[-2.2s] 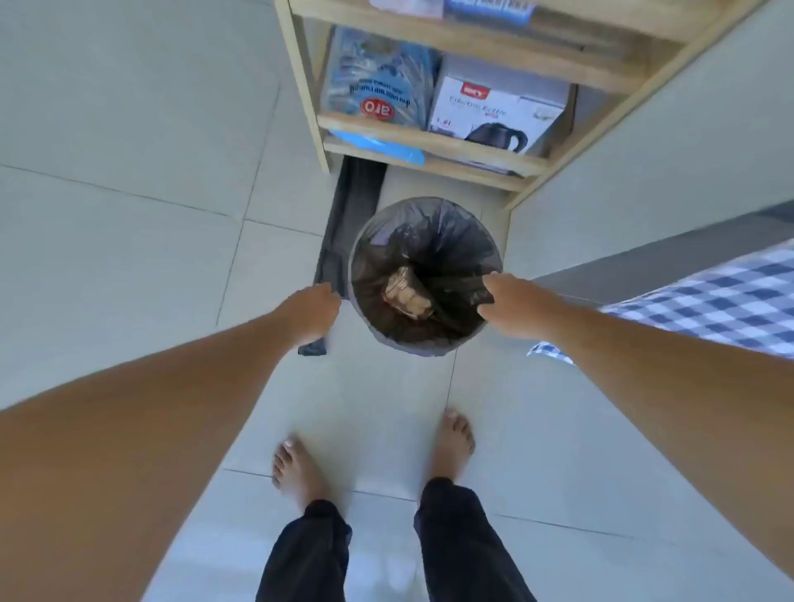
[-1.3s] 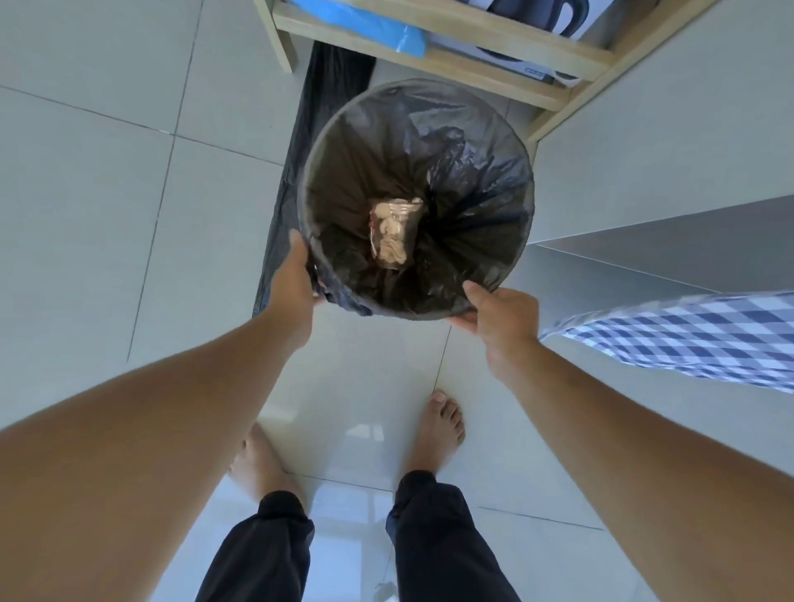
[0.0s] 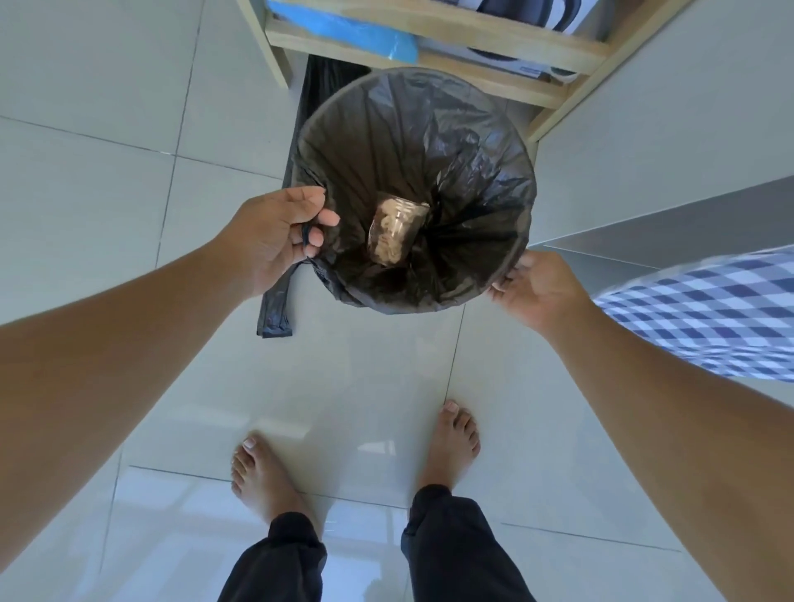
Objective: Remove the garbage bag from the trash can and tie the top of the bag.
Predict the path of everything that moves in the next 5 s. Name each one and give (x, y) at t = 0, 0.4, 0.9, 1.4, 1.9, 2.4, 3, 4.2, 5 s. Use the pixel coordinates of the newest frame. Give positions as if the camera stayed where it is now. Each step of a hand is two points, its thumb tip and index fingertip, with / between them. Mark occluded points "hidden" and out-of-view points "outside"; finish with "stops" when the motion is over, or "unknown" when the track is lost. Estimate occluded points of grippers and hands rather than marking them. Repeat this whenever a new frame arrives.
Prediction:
black garbage bag with trash: (416, 192) (435, 208) (440, 217) (445, 200) (475, 206) (452, 237) (423, 272) (431, 257) (432, 246)
left hand: (323, 202)/(328, 195) (330, 216)/(338, 215) (340, 201)/(340, 204) (288, 147)/(302, 145) (281, 86)/(271, 101) (380, 135)/(404, 130) (405, 217)/(414, 214) (423, 186)/(424, 198) (440, 196)/(409, 225)
right hand: (499, 261)/(495, 253) (525, 248)/(517, 241) (550, 246)/(549, 253) (604, 196)/(599, 195) (698, 175)/(671, 166) (550, 142)/(529, 151) (436, 233)/(437, 222) (448, 187)/(445, 192) (457, 239)/(429, 220)

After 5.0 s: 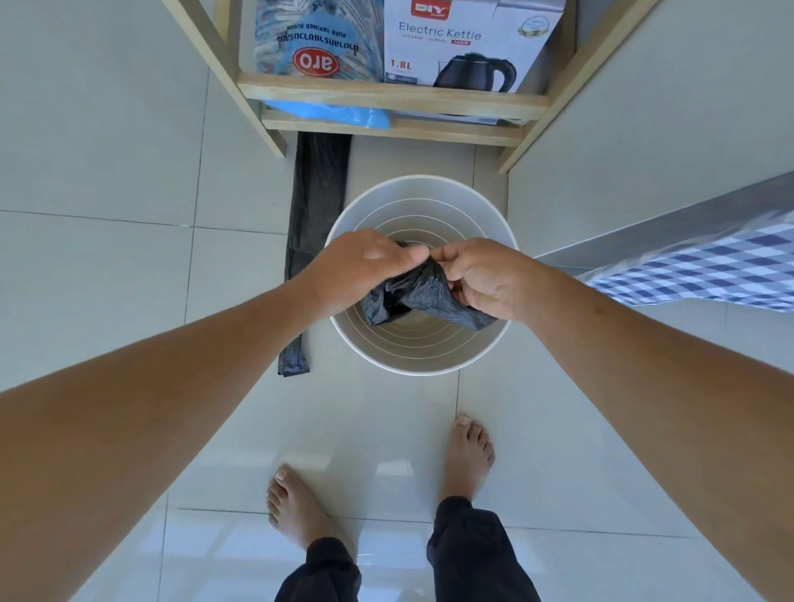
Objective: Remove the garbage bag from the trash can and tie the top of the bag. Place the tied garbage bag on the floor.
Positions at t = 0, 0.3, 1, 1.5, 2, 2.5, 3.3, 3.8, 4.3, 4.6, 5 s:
black garbage bag with trash: (416, 292) (414, 286) (420, 281) (413, 300) (410, 297) (393, 305) (409, 299) (402, 296) (504, 231) (730, 268) (680, 358)
left hand: (415, 254)/(395, 276) (336, 282)/(331, 290) (400, 263)/(409, 239) (422, 275)/(428, 275) (415, 248)/(420, 262) (394, 271)/(394, 263) (407, 298)/(406, 287) (356, 285)/(363, 289) (583, 161)/(601, 167) outside (788, 329)/outside
right hand: (437, 281)/(412, 269) (519, 283)/(505, 293) (456, 247)/(454, 280) (432, 232)/(442, 256) (423, 268)/(428, 273) (414, 286)/(411, 295) (421, 300)/(401, 294) (473, 289)/(471, 310) (695, 237)/(683, 242) outside outside

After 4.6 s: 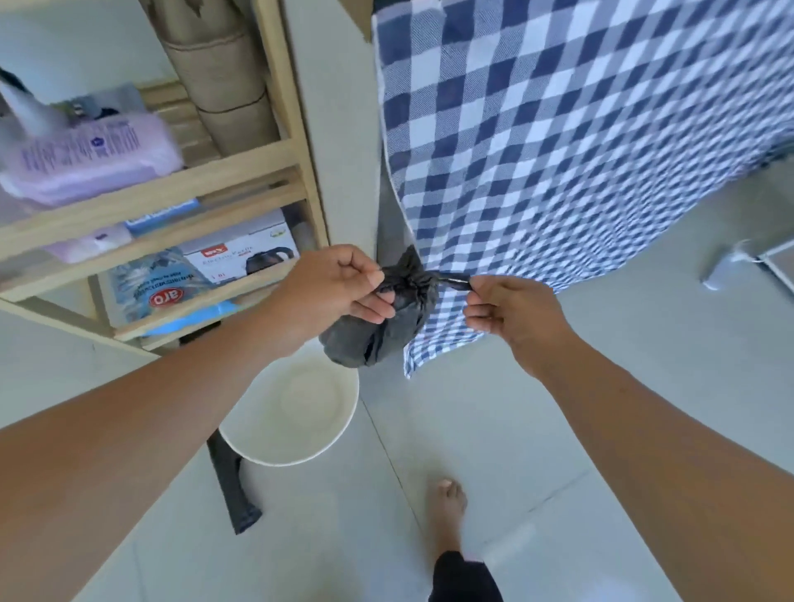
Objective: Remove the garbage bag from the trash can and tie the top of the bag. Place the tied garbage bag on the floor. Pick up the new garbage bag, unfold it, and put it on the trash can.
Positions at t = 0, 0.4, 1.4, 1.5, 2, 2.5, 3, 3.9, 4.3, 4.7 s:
black garbage bag with trash: (382, 313) (447, 351) (391, 369) stops
empty black garbage bag: (228, 472) (228, 472) (228, 472) (228, 472) (228, 472) (191, 431) outside (18, 439) (107, 403) (219, 387)
left hand: (382, 280)/(382, 282) (429, 321)/(431, 327) (241, 369)/(248, 371) (172, 408)/(178, 410) (137, 481)/(131, 484) (222, 457)/(224, 457) (79, 436)/(74, 439) (75, 473)/(76, 476) (144, 410)/(152, 410) (195, 399)/(192, 407)
right hand: (472, 286)/(468, 289) (494, 316)/(490, 316) (318, 365)/(308, 356) (253, 392)/(244, 384) (207, 440)/(192, 438) (252, 423)/(251, 422) (117, 444)/(138, 450) (198, 347)/(191, 352) (228, 337)/(217, 346) (342, 305)/(332, 311)

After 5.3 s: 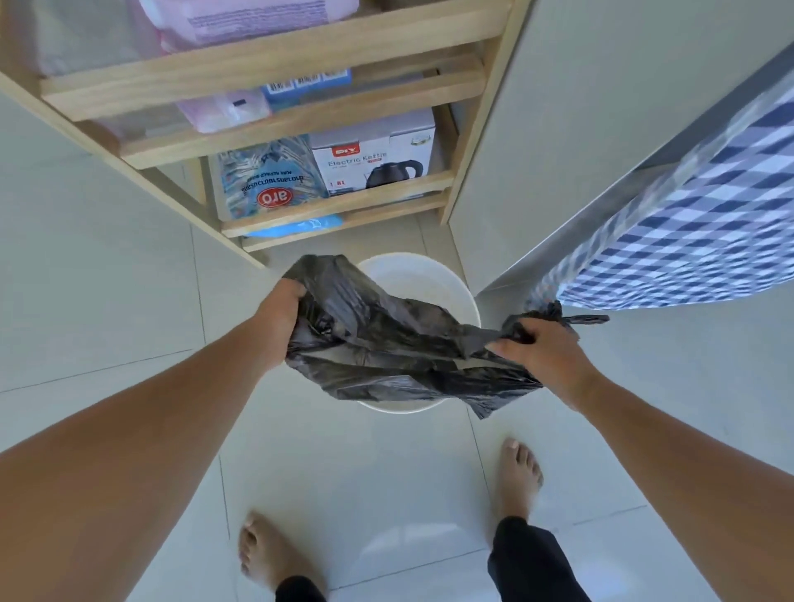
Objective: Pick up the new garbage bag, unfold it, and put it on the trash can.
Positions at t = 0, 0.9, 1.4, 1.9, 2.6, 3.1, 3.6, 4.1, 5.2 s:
empty black garbage bag: (403, 345) (397, 305) (399, 310) (401, 316) (400, 325) (404, 334) stops
left hand: (316, 282)/(335, 298) (338, 270)/(341, 283) unknown
right hand: (489, 337)/(506, 353) (496, 299)/(492, 290) unknown

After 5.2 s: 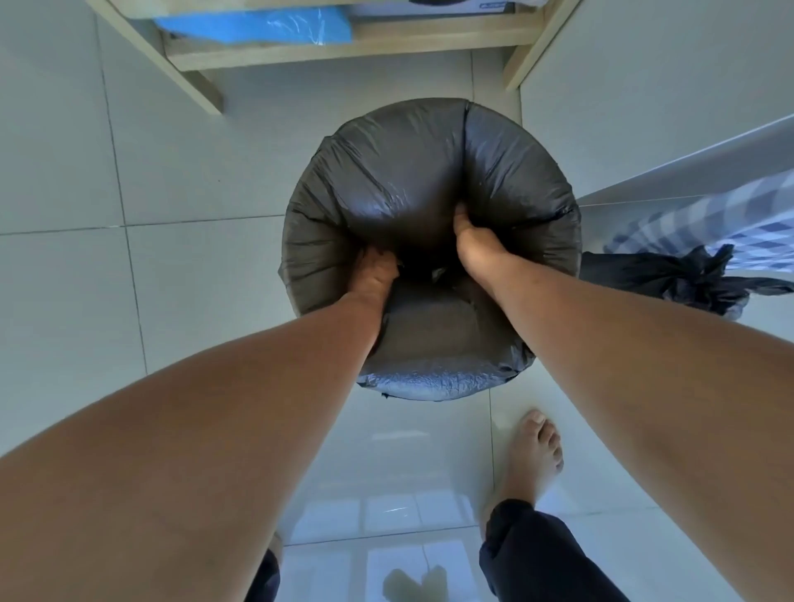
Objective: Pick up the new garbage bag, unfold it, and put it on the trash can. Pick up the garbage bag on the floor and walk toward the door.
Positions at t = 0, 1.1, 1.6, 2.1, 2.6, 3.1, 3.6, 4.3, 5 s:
black garbage bag with trash: (670, 279) (670, 279) (670, 279) (670, 279) (728, 318) outside hidden hidden hidden
empty black garbage bag: (429, 248) (426, 251) (422, 259) (445, 167) (432, 141) (432, 141) hidden hidden hidden
white round trash can: (429, 251) (429, 251) (423, 262) (446, 170) (435, 148) (435, 148) hidden hidden hidden
left hand: (385, 250)/(374, 245) (400, 192)/(393, 211) (290, 234)/(281, 251) (348, 133)/(299, 122) (662, 290)/(658, 237) outside unknown
right hand: (460, 202)/(464, 234) (458, 306)/(450, 294) (549, 287)/(553, 302) (575, 212)/(576, 217) (718, 343)/(739, 270) outside unknown

